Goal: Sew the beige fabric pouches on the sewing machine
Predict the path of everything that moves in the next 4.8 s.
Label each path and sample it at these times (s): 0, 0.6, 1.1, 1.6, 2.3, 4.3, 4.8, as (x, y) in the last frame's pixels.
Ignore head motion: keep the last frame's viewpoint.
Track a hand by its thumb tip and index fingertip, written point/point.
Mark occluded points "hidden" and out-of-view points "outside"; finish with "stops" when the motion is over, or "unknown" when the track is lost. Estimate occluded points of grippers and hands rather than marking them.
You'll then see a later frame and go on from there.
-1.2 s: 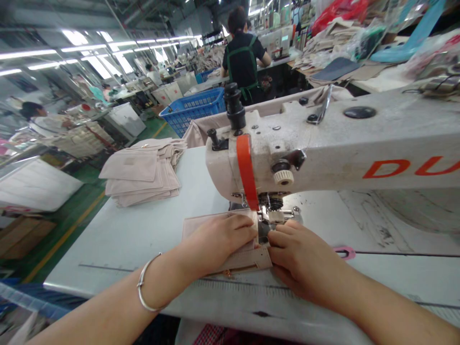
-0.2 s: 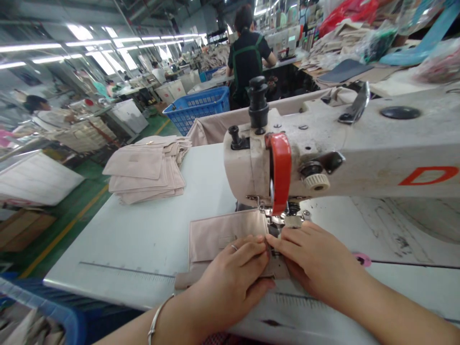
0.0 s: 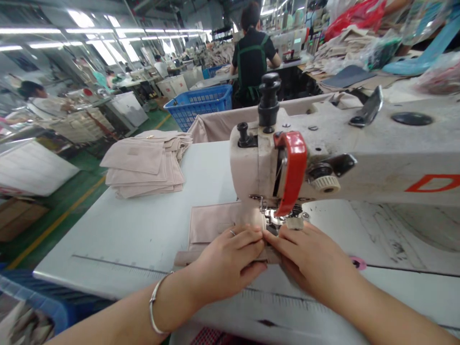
beige fabric pouch: (226, 233) (230, 213) (228, 212) (226, 206) (228, 198) hidden hidden
left hand: (265, 266)/(269, 249) (259, 241)/(263, 230) (260, 238)/(264, 236) (260, 228)/(264, 231) (259, 219)/(263, 220) (78, 251)/(89, 243) (155, 161)/(149, 154)
right hand: (281, 250)/(264, 235) (285, 239)/(274, 231) (278, 241)/(277, 239) (283, 238)/(265, 232) (279, 229)/(265, 225) unknown

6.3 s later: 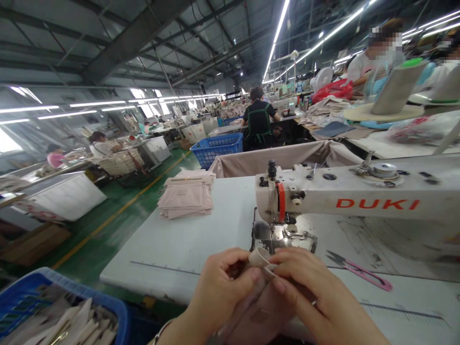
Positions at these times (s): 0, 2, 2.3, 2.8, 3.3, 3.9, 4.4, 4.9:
beige fabric pouch: (257, 302) (242, 238) (244, 240) (244, 242) (245, 241) stops
left hand: (259, 274)/(264, 270) (268, 224)/(270, 225) (269, 240)/(276, 236) (268, 242)/(277, 240) (271, 250)/(277, 237) (268, 260)/(281, 252) (268, 258)/(279, 248) (273, 260)/(283, 257)
right hand: (278, 282)/(269, 280) (279, 259)/(269, 251) (285, 268)/(272, 254) (284, 272)/(270, 260) (283, 268)/(270, 259) (292, 245)/(295, 247) (285, 267)/(284, 267) (285, 270)/(282, 273)

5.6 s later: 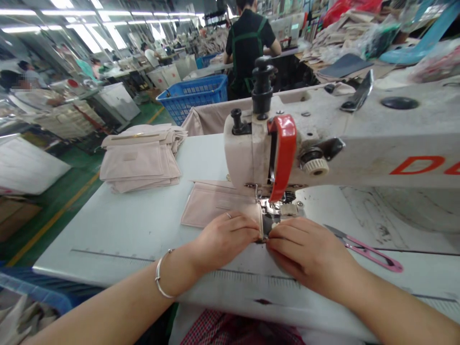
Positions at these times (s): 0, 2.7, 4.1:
beige fabric pouch: (221, 208) (237, 254) (226, 254)
left hand: (255, 238)/(264, 237) (223, 239)/(239, 245) (239, 228)/(246, 233)
right hand: (275, 249)/(266, 247) (275, 240)/(268, 224) (272, 249)/(252, 238)

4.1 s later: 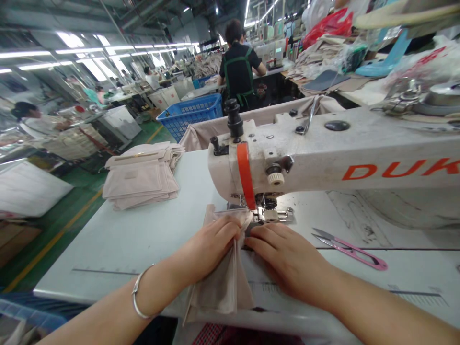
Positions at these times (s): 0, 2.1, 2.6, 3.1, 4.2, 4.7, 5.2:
beige fabric pouch: (221, 264) hidden hidden (230, 261) (228, 247) (228, 222) (228, 201)

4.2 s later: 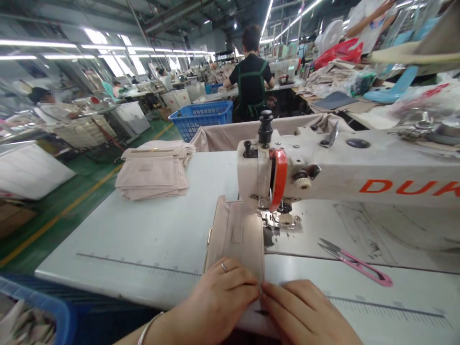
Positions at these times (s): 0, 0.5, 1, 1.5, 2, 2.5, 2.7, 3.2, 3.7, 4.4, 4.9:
beige fabric pouch: (236, 247) (237, 223) (238, 203) (237, 192) (225, 203) (226, 242) (226, 244) (227, 243) (227, 222) (230, 213) (228, 206)
left hand: (253, 295)/(260, 303) (255, 258)/(261, 261) (255, 229)/(261, 232) (256, 214)/(259, 218) (255, 219)/(257, 224) (260, 262)/(266, 239) (258, 279)/(266, 253) (261, 276)/(268, 261) (257, 244)/(263, 238) (257, 237)/(262, 234) (258, 225)/(261, 228)
right hand: (277, 318)/(261, 299) (275, 276)/(258, 264) (271, 247)/(259, 232) (271, 242)/(259, 233) (270, 244)/(259, 235) (277, 254)/(261, 249) (277, 256)/(263, 253) (274, 261)/(259, 253) (278, 246)/(260, 229) (273, 238)/(276, 241) (273, 233)/(263, 228)

